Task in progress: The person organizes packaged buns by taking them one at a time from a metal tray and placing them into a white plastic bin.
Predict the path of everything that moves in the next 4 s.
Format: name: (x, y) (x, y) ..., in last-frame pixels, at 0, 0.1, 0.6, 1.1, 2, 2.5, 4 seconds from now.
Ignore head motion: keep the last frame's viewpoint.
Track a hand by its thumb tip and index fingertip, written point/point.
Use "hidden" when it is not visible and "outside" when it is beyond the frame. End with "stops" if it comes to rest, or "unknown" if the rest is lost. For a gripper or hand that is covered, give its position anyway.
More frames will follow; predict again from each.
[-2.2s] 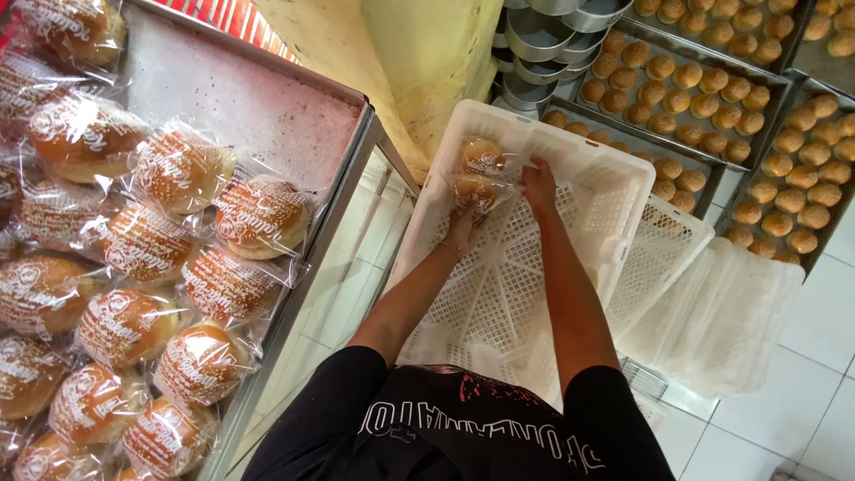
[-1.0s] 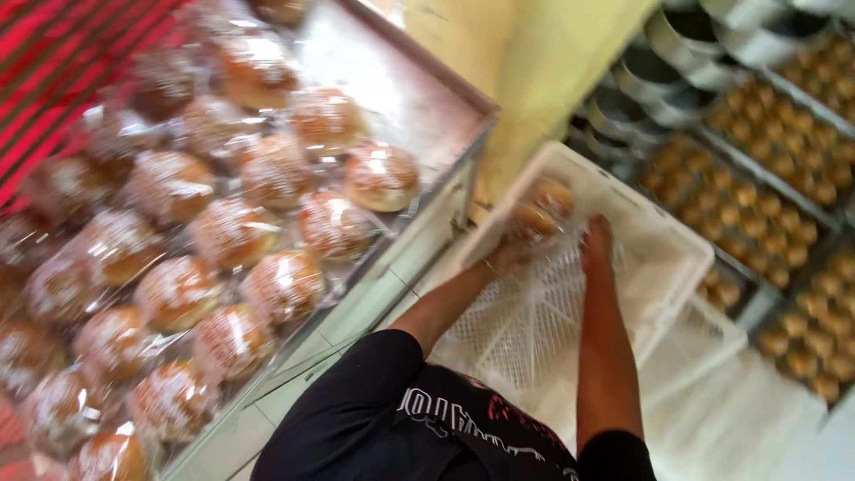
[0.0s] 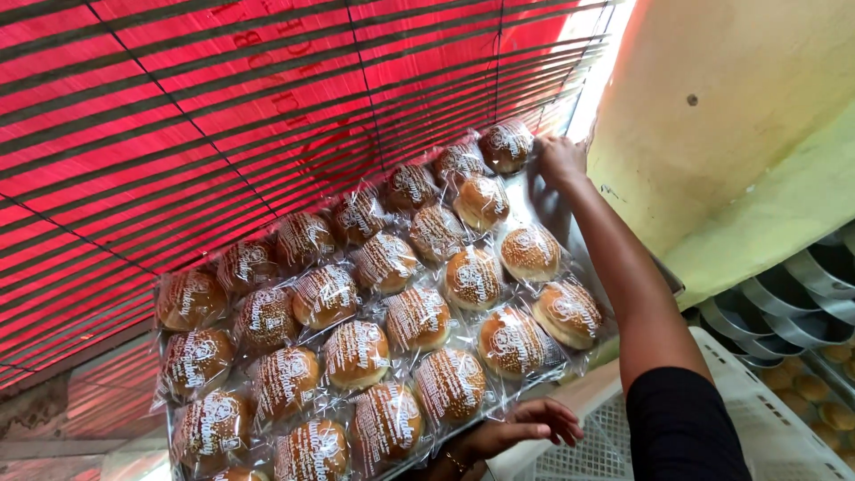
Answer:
wrapped sesame bun: (506, 146) (508, 152) (622, 247) (701, 417) (703, 476) outside (616, 418)
left hand: (549, 430)/(574, 421) (540, 427)/(566, 415) (589, 391)/(619, 346) (681, 404)/(686, 393) outside/(695, 421) (673, 455)/(674, 457) (609, 428)/(579, 407)
right hand: (537, 168)/(535, 155) (538, 143)/(542, 159) (652, 260)/(654, 277) (666, 470)/(668, 474) outside outside (635, 436)/(642, 423)

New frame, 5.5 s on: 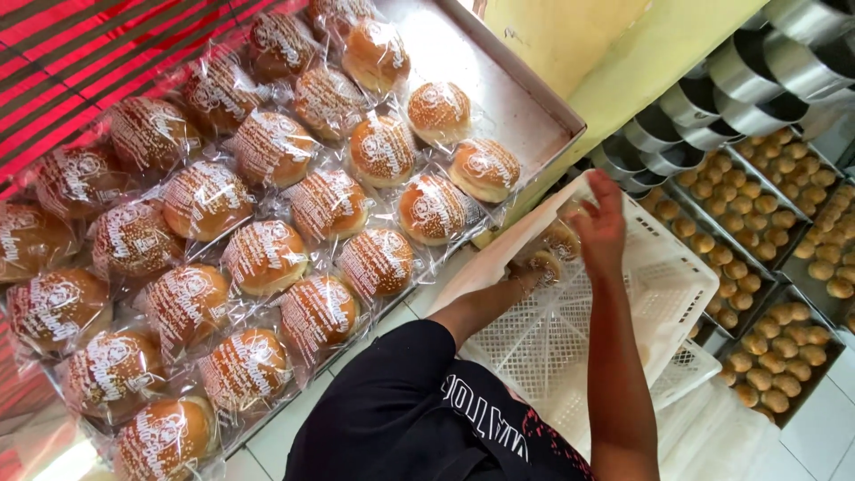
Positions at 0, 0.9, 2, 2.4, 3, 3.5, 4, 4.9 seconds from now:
wrapped sesame bun: (545, 266) (538, 252) hidden hidden hidden (544, 241) stops
wrapped sesame bun: (485, 170) (486, 152) (644, 280) (643, 277) (605, 267) (539, 274) (542, 266) (528, 259)
left hand: (545, 258)/(553, 262) (549, 245)/(534, 259) (597, 261)/(617, 246) (600, 252)/(623, 241) (584, 236)/(584, 237) (543, 276)/(533, 284) (544, 261)/(525, 267) (540, 268)/(500, 255)
right hand: (573, 215)/(587, 173) (507, 188)/(513, 187) (612, 299)/(616, 270) (692, 278)/(684, 269) (645, 273)/(637, 274) (560, 284)/(559, 284) (569, 254)/(574, 253) (580, 257)/(604, 250)

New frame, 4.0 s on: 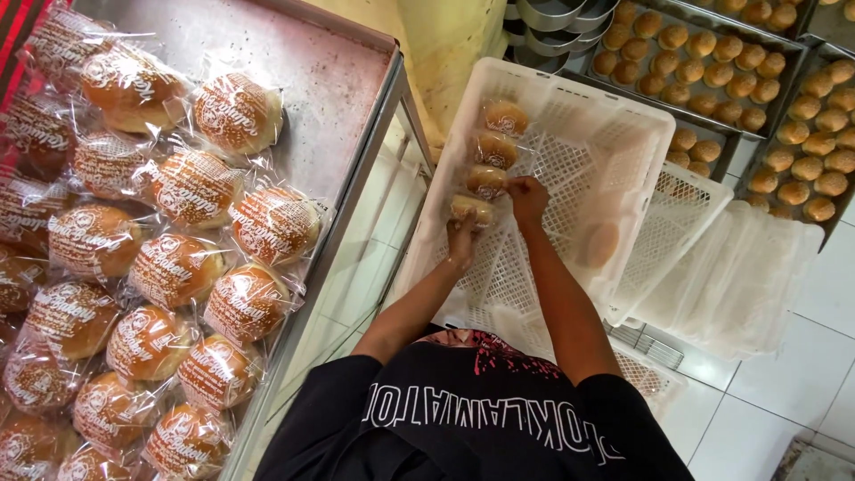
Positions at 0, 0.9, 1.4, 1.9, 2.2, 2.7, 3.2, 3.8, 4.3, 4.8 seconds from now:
wrapped sesame bun: (470, 211) (467, 205) (446, 213) stops
wrapped sesame bun: (236, 114) (236, 114) (236, 114) (272, 96) (368, 115) (487, 187) (499, 241) (463, 232) (449, 231) (442, 242)
left hand: (474, 204)/(462, 216) (483, 208)/(445, 209) (463, 216)/(464, 213) (331, 194)/(346, 144) (379, 149)/(396, 131) (477, 200)/(479, 179) (467, 202)/(487, 205) (467, 247)/(455, 258) (461, 233)/(461, 237) (440, 226)/(444, 239)
right hand: (505, 183)/(508, 180) (509, 184)/(535, 165) (343, 96)/(335, 68) (314, 64)/(313, 66) (379, 183)/(386, 179) (575, 218)/(577, 202) (553, 203)/(536, 221) (499, 233)/(494, 233) (479, 237)/(479, 224) (479, 242)/(482, 220)

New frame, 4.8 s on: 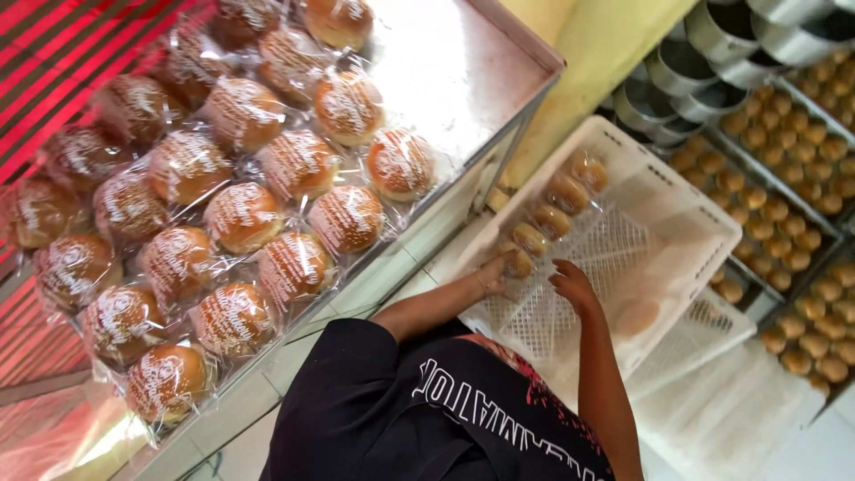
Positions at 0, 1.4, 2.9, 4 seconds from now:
wrapped sesame bun: (338, 17) (385, 32) (638, 314) (513, 268)
left hand: (518, 248)/(509, 262) (474, 251)/(492, 224) (584, 270)/(587, 266) (504, 306)/(489, 296)
right hand: (550, 276)/(556, 258) (412, 63)/(419, 9) (706, 316)/(707, 325) (536, 285)/(533, 284)

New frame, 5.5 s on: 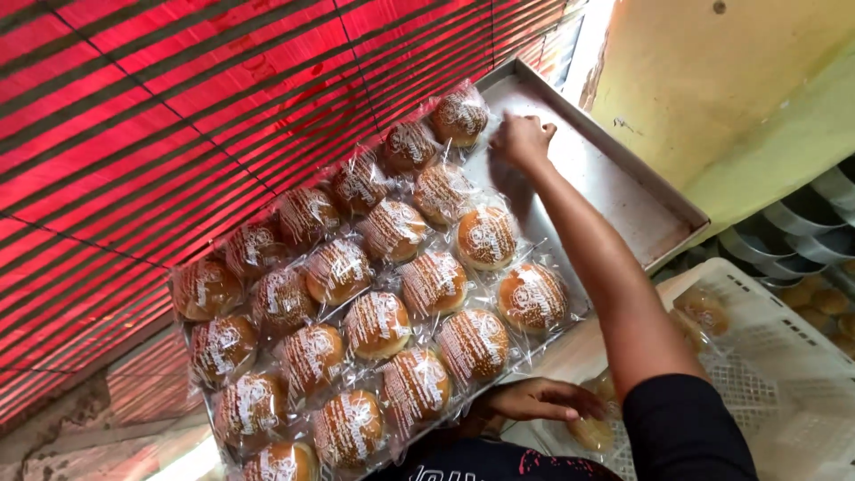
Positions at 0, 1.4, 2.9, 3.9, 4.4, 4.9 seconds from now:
wrapped sesame bun: (592, 432) (592, 432) (592, 432) (592, 432) (592, 432) (591, 410)
wrapped sesame bun: (458, 118) (654, 281) (715, 463) (763, 455) (716, 426) (711, 474)
left hand: (567, 422)/(595, 414) (601, 199)/(611, 180) (682, 426)/(659, 419) (727, 399)/(719, 390) (713, 385)/(715, 392) (578, 415)/(599, 427)
right hand: (489, 143)/(495, 121) (667, 324)/(665, 327) (797, 462)/(779, 478) outside (679, 456)/(718, 385) (739, 475)/(696, 439)

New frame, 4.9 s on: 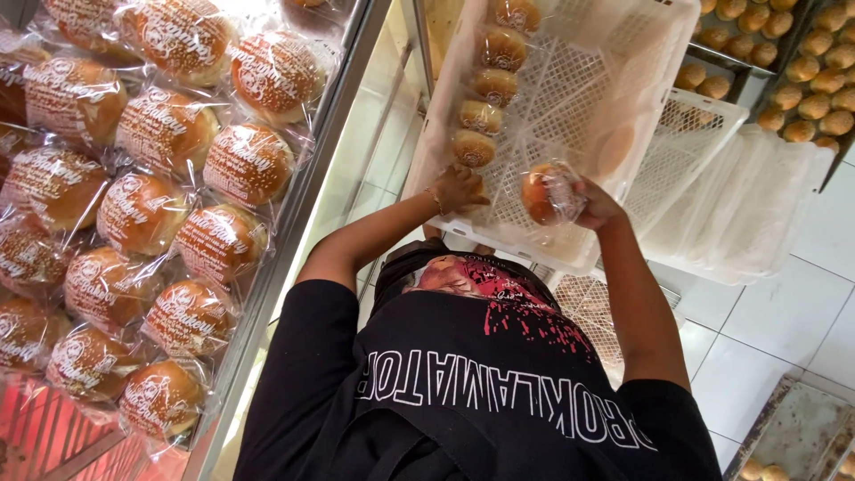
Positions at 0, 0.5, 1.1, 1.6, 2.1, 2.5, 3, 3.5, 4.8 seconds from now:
wrapped sesame bun: (473, 148) (477, 125) (478, 122) (477, 121) (470, 136) (472, 137) (468, 149) (465, 160) (471, 122)
wrapped sesame bun: (466, 191) (466, 181) (467, 161) stops
wrapped sesame bun: (550, 194) (487, 182) (443, 194) (448, 193) hidden hidden hidden hidden (452, 183)
wrapped sesame bun: outside outside outside outside outside outside outside outside (540, 198)
left hand: (466, 200)/(486, 199) (476, 159)/(484, 148) (460, 168)/(493, 152) (478, 149)/(477, 147) (451, 195)/(449, 184) (468, 201)/(473, 191) (489, 188)/(502, 151) (476, 210)/(484, 176) (543, 195)/(544, 162)
right hand: (573, 181)/(541, 169) (480, 216)/(481, 164) (451, 210)/(439, 196) (470, 205)/(463, 200) (494, 175)/(488, 176) (490, 119)/(494, 117) (504, 53)/(490, 69) (541, 51)/(541, 43) (578, 226)/(623, 157)

